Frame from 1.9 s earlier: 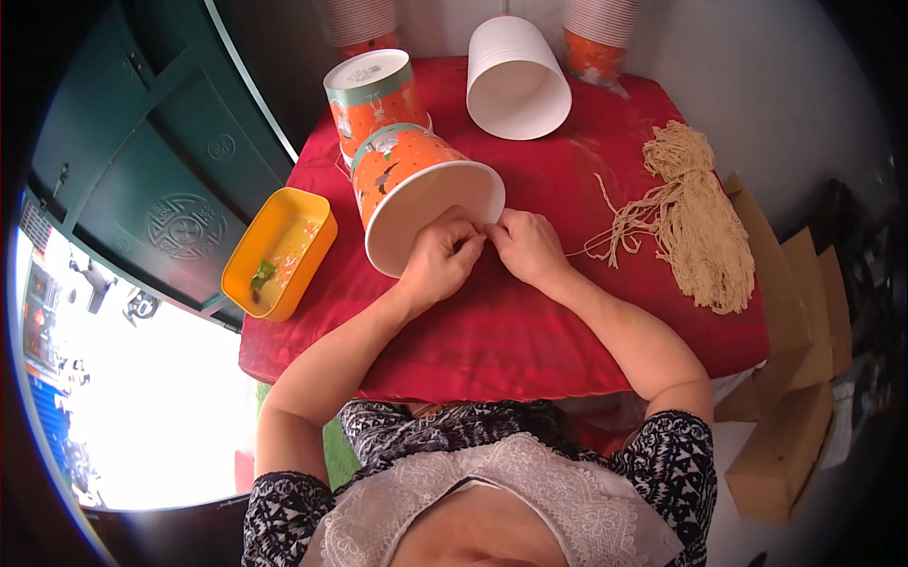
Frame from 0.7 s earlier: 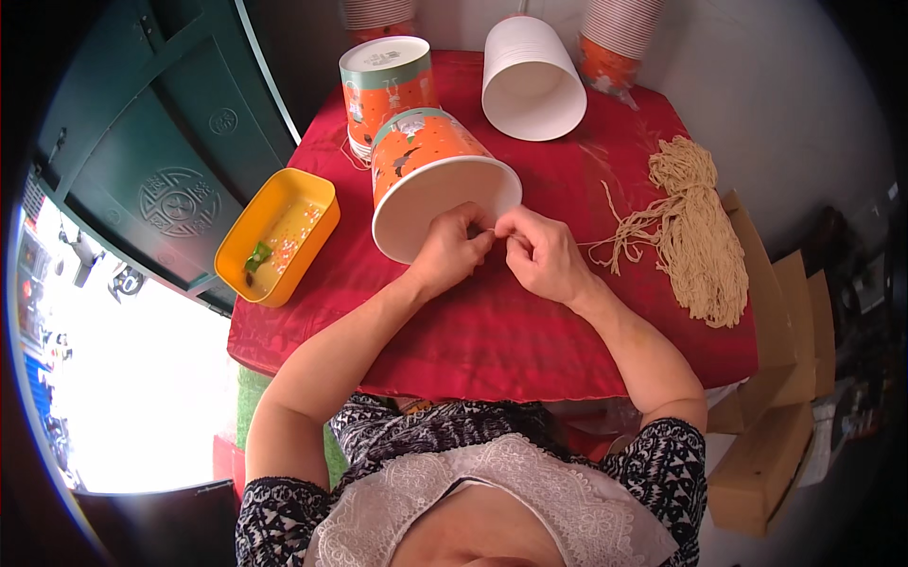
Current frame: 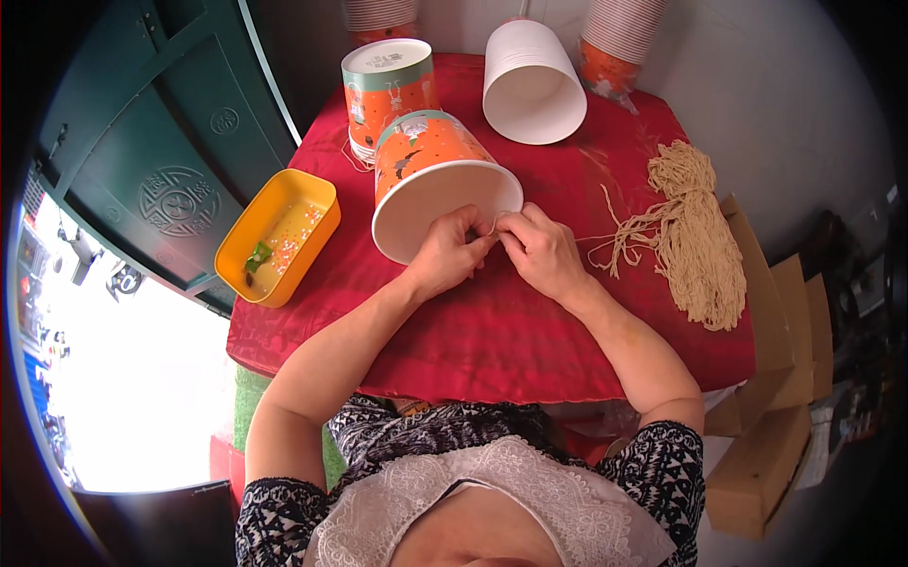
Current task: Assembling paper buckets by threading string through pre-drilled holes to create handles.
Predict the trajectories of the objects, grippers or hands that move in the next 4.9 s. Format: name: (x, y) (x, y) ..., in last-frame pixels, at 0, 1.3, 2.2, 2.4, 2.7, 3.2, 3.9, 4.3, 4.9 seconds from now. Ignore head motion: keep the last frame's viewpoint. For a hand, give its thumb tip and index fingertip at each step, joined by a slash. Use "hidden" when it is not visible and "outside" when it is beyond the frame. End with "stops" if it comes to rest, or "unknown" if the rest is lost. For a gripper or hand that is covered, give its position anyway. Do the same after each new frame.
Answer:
piece of beige string: (494, 225) (476, 336) stops
left hand: (494, 237)/(485, 240) (487, 241)/(483, 237) (475, 240)/(475, 226) (476, 239)/(475, 228) stops

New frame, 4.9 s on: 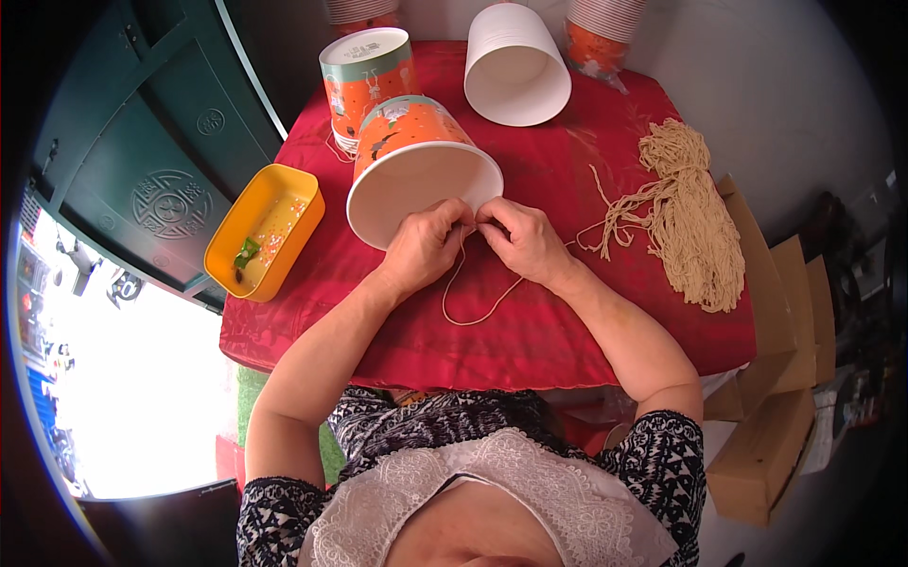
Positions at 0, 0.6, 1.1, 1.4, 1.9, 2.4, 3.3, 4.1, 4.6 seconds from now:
left hand: (467, 229)/(465, 224) (467, 227)/(463, 222) (459, 219)/(458, 213) (459, 212)/(456, 207) (445, 204)/(444, 201) (466, 212)/(461, 220) (468, 226)/(467, 220) (462, 216)/(458, 216) (462, 213)/(461, 217)
right hand: (484, 227)/(484, 216) (484, 226)/(483, 217) (484, 226)/(490, 223) (487, 228)/(495, 231) (492, 230)/(494, 230) (488, 230)/(489, 227) (490, 224)/(489, 219) (485, 225)/(493, 204) (478, 218)/(482, 207)

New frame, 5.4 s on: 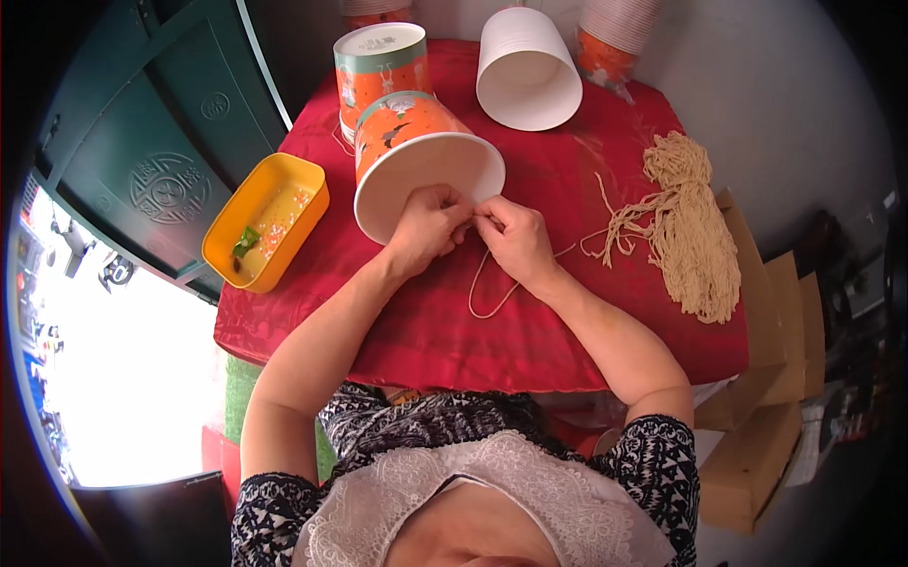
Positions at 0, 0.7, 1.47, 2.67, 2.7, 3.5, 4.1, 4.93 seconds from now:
left hand: (470, 205)/(466, 217) (472, 198)/(467, 217) (465, 223)/(463, 214) (463, 225)/(461, 221) (463, 225)/(461, 221) (466, 222)/(463, 222) (467, 224)/(462, 221) (459, 229)/(462, 221)

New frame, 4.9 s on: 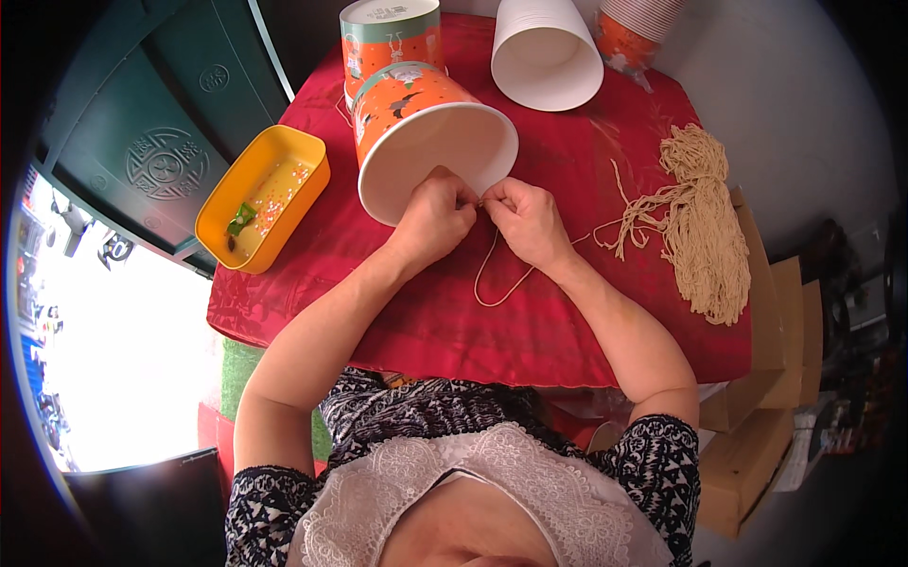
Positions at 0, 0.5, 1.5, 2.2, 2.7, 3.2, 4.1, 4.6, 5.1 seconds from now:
orange printed paper bucket: (431, 139) (427, 139) (428, 140) (428, 137) (430, 136) (431, 132) (428, 131) (439, 133) (463, 137)
piece of beige string: (484, 305) (483, 305) (483, 304) (483, 304) (482, 305) (483, 303) (483, 303) (486, 303) (506, 281)
left hand: (466, 210)/(470, 202) (467, 208)/(469, 202) (472, 200)/(469, 199) (464, 194)/(457, 202) (454, 197)/(461, 187) (458, 206)/(450, 199) (456, 202)/(450, 203) (467, 216)/(459, 214) (475, 217)/(473, 197)
right hand: (489, 201)/(487, 200) (489, 200)/(488, 199) (489, 197)/(490, 198) (498, 202)/(491, 196) (496, 203)/(492, 197) (491, 205)/(490, 204) (487, 200)/(493, 204) (503, 184)/(513, 197) (550, 158)/(552, 151)

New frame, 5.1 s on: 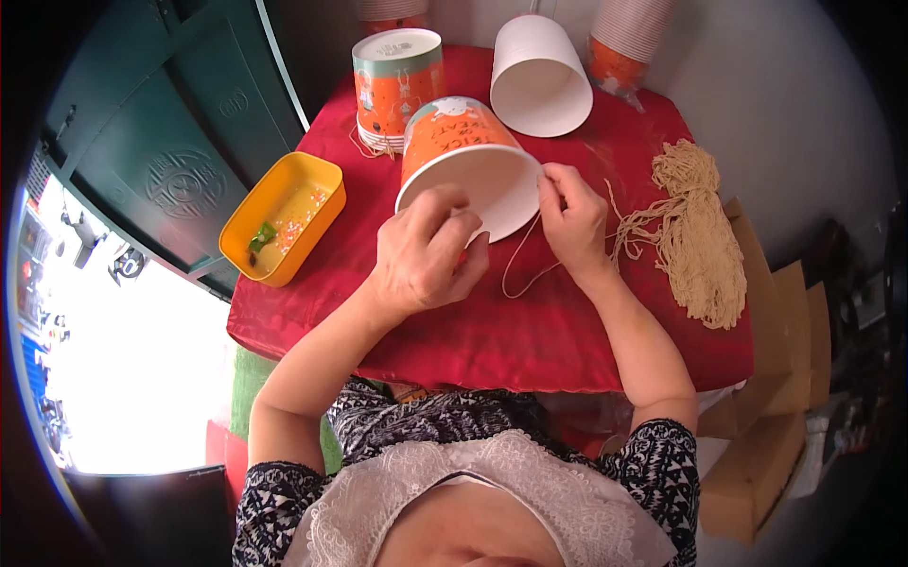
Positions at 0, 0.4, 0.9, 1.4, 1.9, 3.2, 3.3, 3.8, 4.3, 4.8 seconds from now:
orange printed paper bucket: (465, 163) (446, 191) (473, 142) (474, 135) (474, 135) (474, 135) (474, 135) (474, 135) (475, 133) (484, 139)
piece of beige string: (508, 293) (507, 294) (500, 206) (496, 200) (510, 192) (531, 203) (525, 200) (514, 196) (560, 184) (586, 136)
left hand: (477, 232)/(475, 214) (400, 176)/(383, 167) (422, 178)/(431, 185) (444, 192)/(438, 216) (514, 239)/(524, 212) (485, 234)/(482, 237) (488, 233)/(484, 234) (483, 222)/(483, 215) (453, 206)/(457, 190) (473, 198)/(451, 185)
right hand: (545, 180)/(546, 173) (515, 202)/(518, 187) (504, 240)/(518, 240) (532, 209)/(517, 222) (565, 184)/(541, 194) (544, 198)/(550, 171) (520, 216)/(523, 188) (526, 210)/(529, 211) (634, 163)/(628, 167) (663, 158)/(658, 162)

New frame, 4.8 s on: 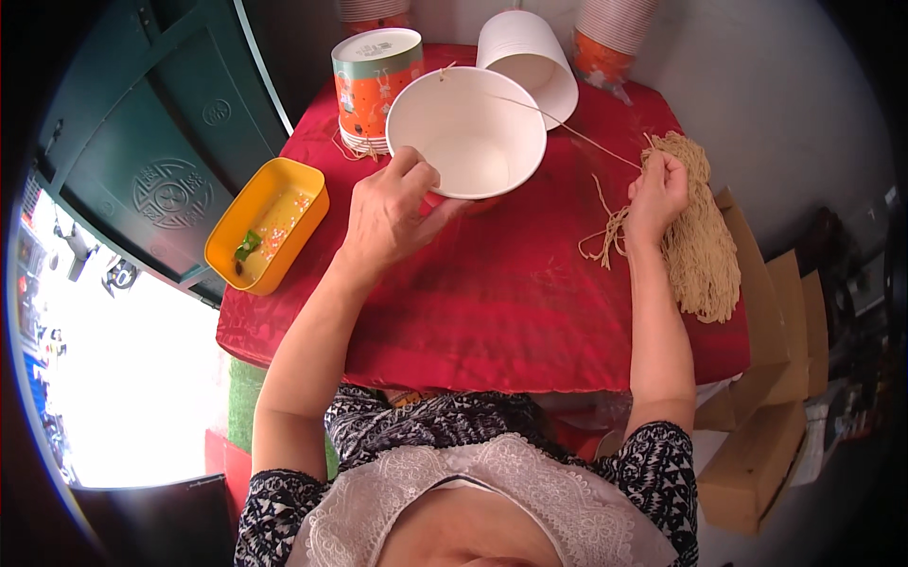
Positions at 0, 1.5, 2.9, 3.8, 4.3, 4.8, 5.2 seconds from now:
orange printed paper bucket: (465, 137) (459, 152) (419, 180) (425, 184) (429, 181) (437, 179) (442, 178)
piece of beige string: (572, 130) (503, 105) (446, 198) (440, 236) (438, 224) (486, 207) (432, 221)
left hand: (457, 199)/(434, 186) (477, 205)/(438, 205) (465, 210)/(465, 199) (479, 225)/(469, 231) (479, 219)/(475, 224) (488, 233)/(484, 231) (494, 243)/(486, 236)
right hand: (652, 151)/(647, 155) (521, 207)/(531, 216) (489, 220)/(493, 240) (496, 222)/(509, 233) (495, 230)/(503, 236) (543, 194)/(537, 189) (487, 265)/(472, 262)

